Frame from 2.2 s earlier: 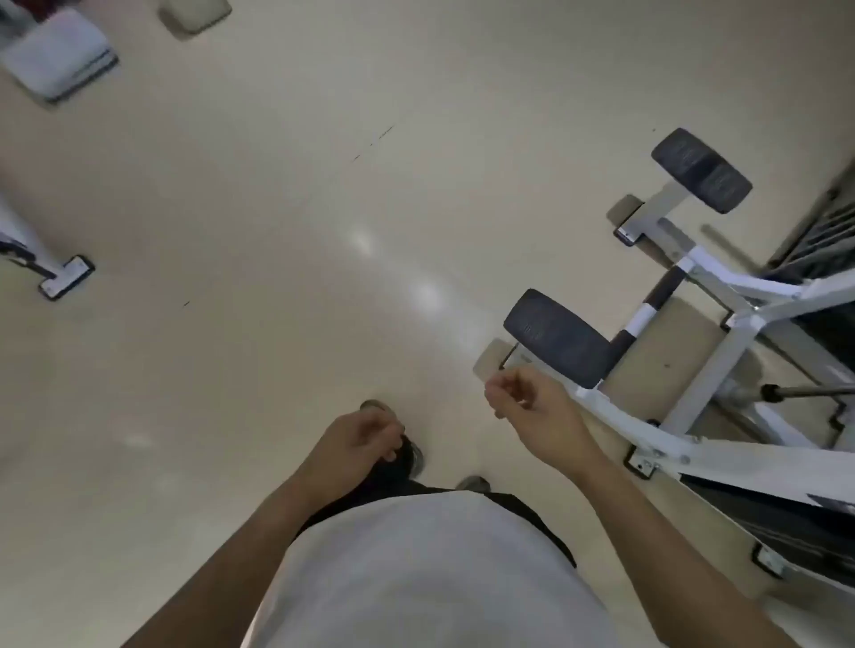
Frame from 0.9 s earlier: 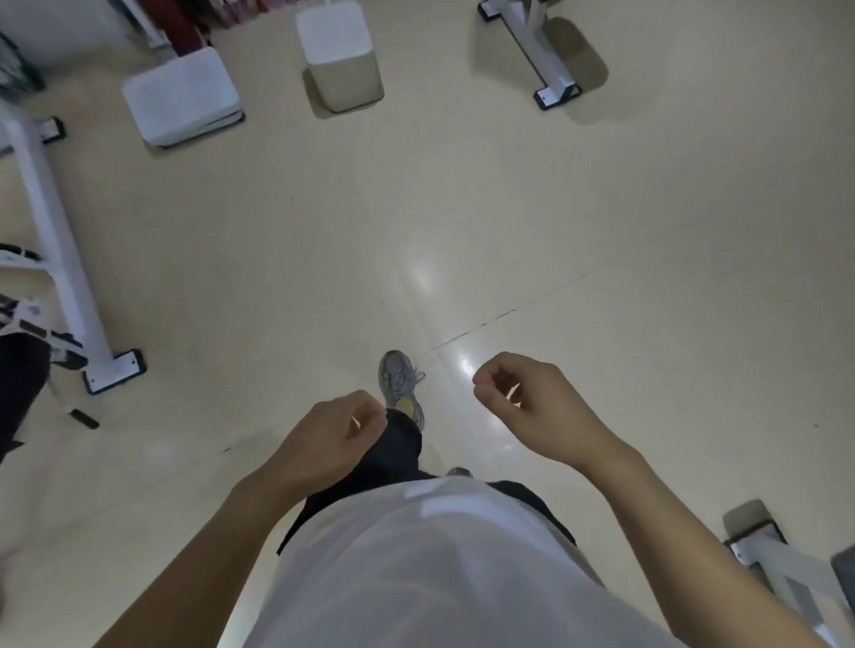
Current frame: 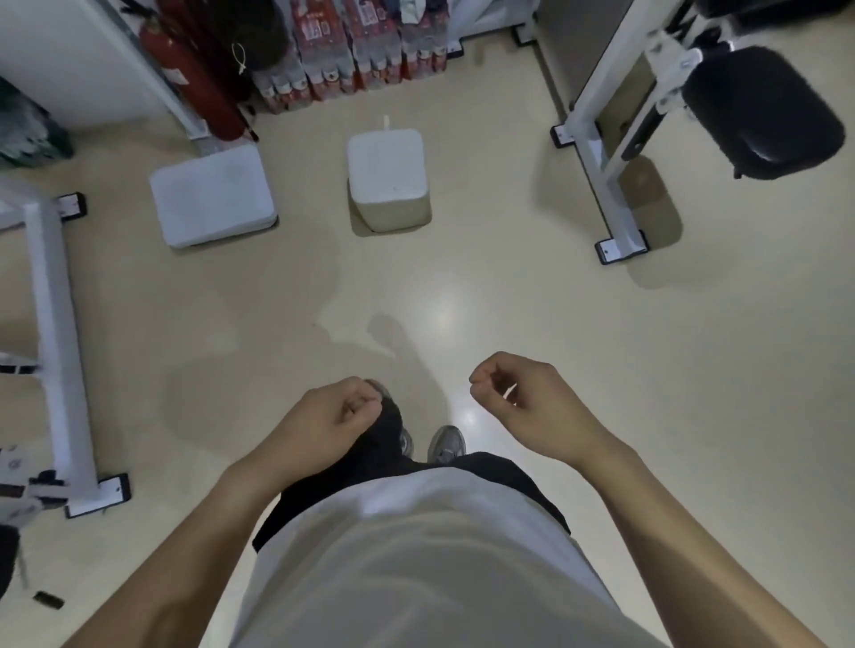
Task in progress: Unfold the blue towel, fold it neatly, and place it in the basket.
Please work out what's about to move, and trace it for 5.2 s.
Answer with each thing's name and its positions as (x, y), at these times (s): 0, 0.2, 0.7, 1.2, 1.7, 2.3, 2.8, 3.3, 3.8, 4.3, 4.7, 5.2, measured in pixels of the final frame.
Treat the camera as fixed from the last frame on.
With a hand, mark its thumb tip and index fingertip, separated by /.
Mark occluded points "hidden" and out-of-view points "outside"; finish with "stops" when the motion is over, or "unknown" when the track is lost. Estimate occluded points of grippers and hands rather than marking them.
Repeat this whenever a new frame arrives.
left hand: (375, 405)/(380, 406) (341, 284)/(344, 291) outside/(340, 2) outside outside outside outside outside outside outside outside outside
right hand: (476, 388)/(476, 393) (433, 251)/(431, 256) (416, 7)/(414, 8) outside outside outside outside outside outside outside outside outside

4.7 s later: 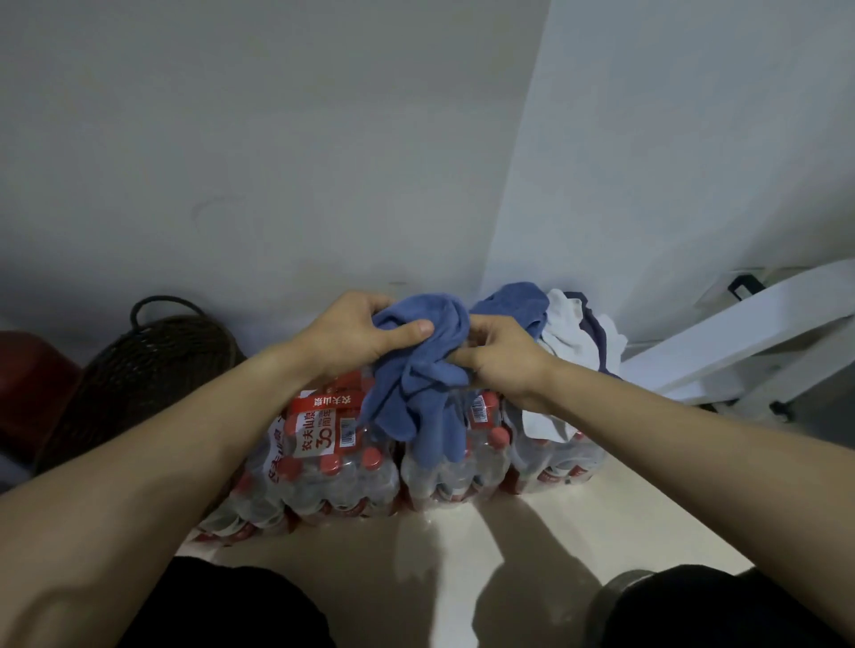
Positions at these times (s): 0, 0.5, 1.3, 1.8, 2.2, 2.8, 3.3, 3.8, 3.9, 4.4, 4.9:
blue towel: (419, 374) (410, 373) (400, 420) (378, 429) (402, 417) (418, 410) (431, 407) (417, 402) (421, 407) (442, 436) (431, 446)
bundle of dark purple and blue towels: (514, 307) (514, 307) (482, 335) (469, 332) (528, 289) (559, 306) (566, 308) stops
left hand: (431, 323)/(416, 336) (361, 326)/(346, 347) (392, 360)/(385, 349) (374, 378)/(365, 378) (434, 341)/(429, 341) (447, 334)/(451, 326) (433, 298)/(444, 318) (390, 339)/(403, 318) (384, 346)/(400, 325) (427, 367)/(427, 348) (429, 369)/(412, 365)
right hand: (450, 358)/(436, 348) (484, 332)/(492, 349) (459, 362)/(453, 336) (446, 368)/(435, 353) (544, 287)/(532, 273) (545, 328)/(539, 290) (418, 370)/(444, 354) (427, 369)/(444, 346) (436, 360)/(441, 337) (425, 369)/(408, 348) (443, 411)/(458, 388)

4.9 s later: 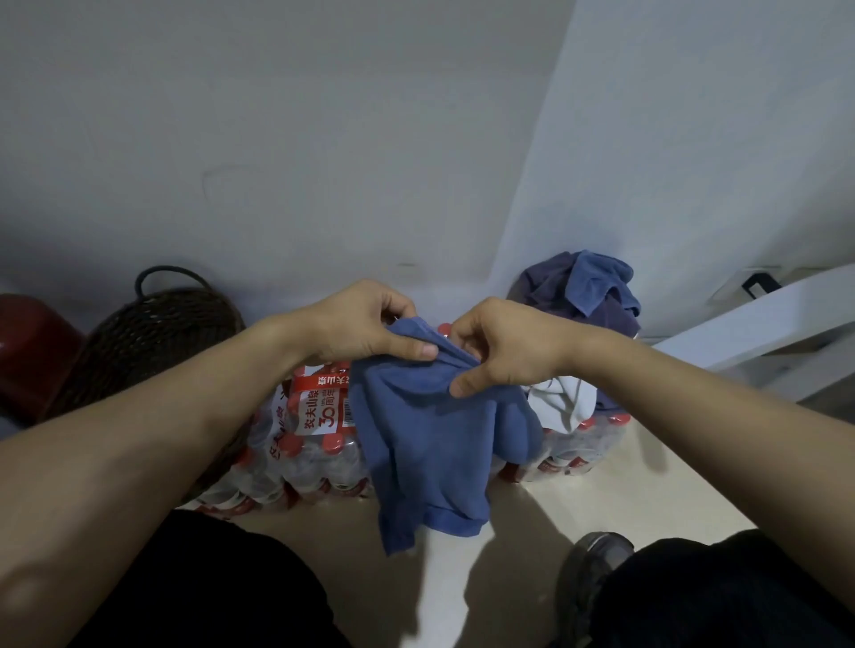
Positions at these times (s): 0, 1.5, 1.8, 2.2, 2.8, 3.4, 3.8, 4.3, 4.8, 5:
blue towel: (438, 428) (403, 478) (405, 438) (402, 416) (396, 413) (394, 429) (399, 429) (398, 427) (399, 434) (400, 437)
left hand: (440, 349)/(422, 346) (306, 350)/(293, 369) (301, 325)/(292, 356) (323, 323)/(311, 331) (323, 317)/(301, 316) (300, 498)/(297, 516) (341, 504)/(315, 486) (326, 486)/(321, 501) (329, 488)/(334, 499) (349, 462)/(346, 472)
right hand: (452, 393)/(468, 371) (543, 346)/(531, 364) (508, 331)/(507, 353) (471, 324)/(477, 335) (465, 316)/(479, 318) (484, 455)/(486, 458) (455, 490)/(483, 465) (463, 468)/(473, 481) (484, 465)/(497, 481) (469, 439)/(486, 444)

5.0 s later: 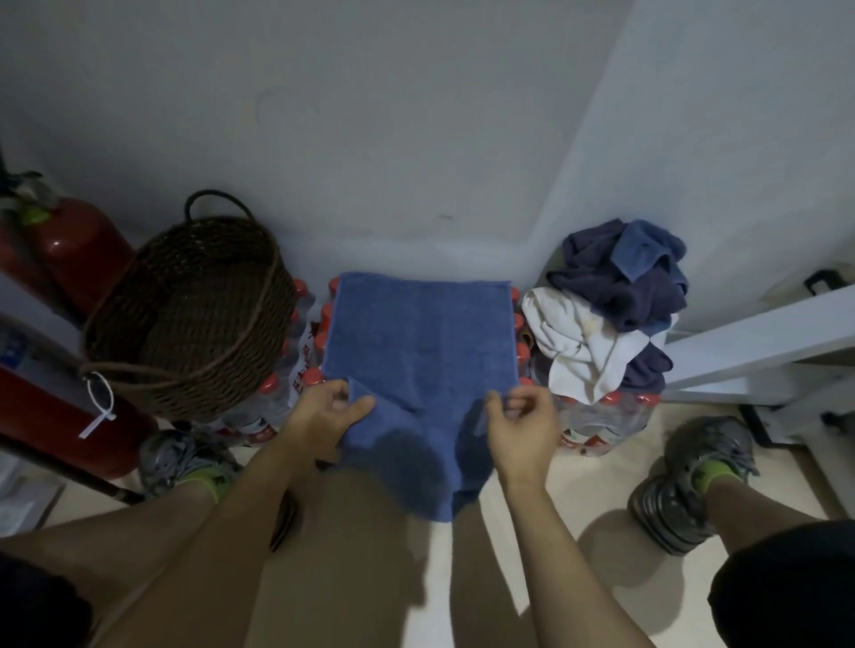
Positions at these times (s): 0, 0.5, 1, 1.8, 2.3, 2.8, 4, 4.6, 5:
blue towel: (421, 381) (426, 349) (429, 348) (424, 358) (428, 353) (427, 355) (424, 356) (424, 370) (438, 365)
left hand: (369, 397)/(365, 406) (404, 393)/(397, 383) (421, 428)/(396, 410) (414, 366)/(411, 365) (428, 367)/(412, 369) (432, 344)/(417, 307) (413, 334)/(399, 374) (371, 357)/(353, 397) (327, 319)/(336, 331)
right hand: (489, 393)/(506, 400) (409, 395)/(421, 414) (423, 358)/(416, 377) (409, 410)/(415, 400) (436, 337)/(440, 364) (435, 353)/(442, 333) (400, 378)/(412, 356) (502, 375)/(511, 393) (548, 301)/(531, 320)

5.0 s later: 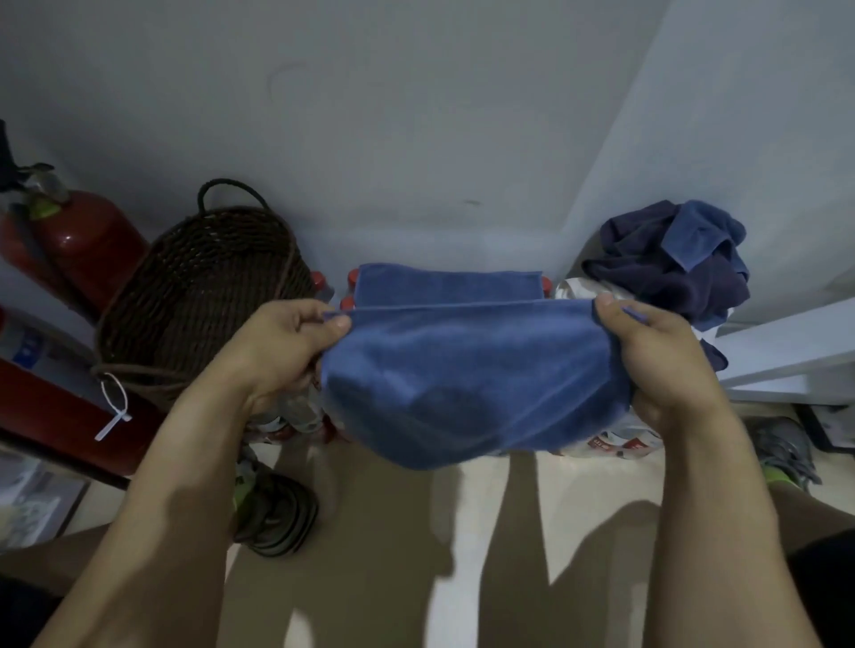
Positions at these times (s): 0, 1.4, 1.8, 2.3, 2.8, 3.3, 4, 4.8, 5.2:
blue towel: (468, 367) (453, 344) (453, 345) (457, 338) (463, 343) (441, 336) (456, 336) (430, 359) (427, 358)
left hand: (347, 316)/(356, 329) (361, 254)/(362, 259) (387, 270)/(377, 251) (367, 271)/(364, 268) (380, 266)/(382, 264) (382, 236)/(388, 258) (402, 292)/(386, 309) (370, 394)/(360, 406) (347, 442)/(346, 467)
right hand: (594, 295)/(573, 316) (528, 271)/(540, 274) (522, 283)/(536, 285) (525, 268)/(523, 279) (532, 266)/(535, 250) (380, 237)/(388, 238) (402, 263)/(408, 264) (383, 264)/(378, 270) (375, 265)/(372, 268)

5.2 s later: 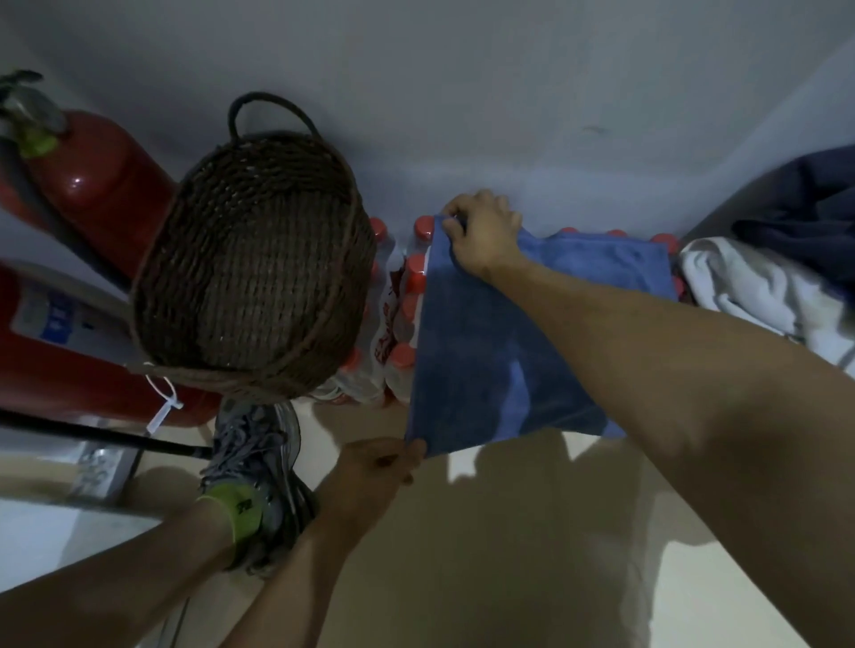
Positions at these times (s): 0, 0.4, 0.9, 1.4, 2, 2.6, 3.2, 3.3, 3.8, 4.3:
blue towel: (521, 345) (525, 344) (551, 335) (549, 329) (545, 327) (541, 321) (544, 316) (542, 317) (534, 328) (561, 331)
left hand: (425, 441)/(421, 463) (425, 452)/(424, 444) (462, 321)/(462, 339) (492, 260)/(490, 226) (466, 238)/(463, 222) (457, 212)/(444, 221) (632, 313)/(645, 275) stops
right hand: (451, 214)/(445, 217) (445, 219)/(445, 224) (597, 227)/(598, 207) (636, 255)/(646, 241) (654, 239)/(651, 233) (673, 228)/(670, 228) (699, 326)/(712, 316) (700, 367)/(707, 371) (639, 455)/(650, 474) (680, 456)/(668, 450)

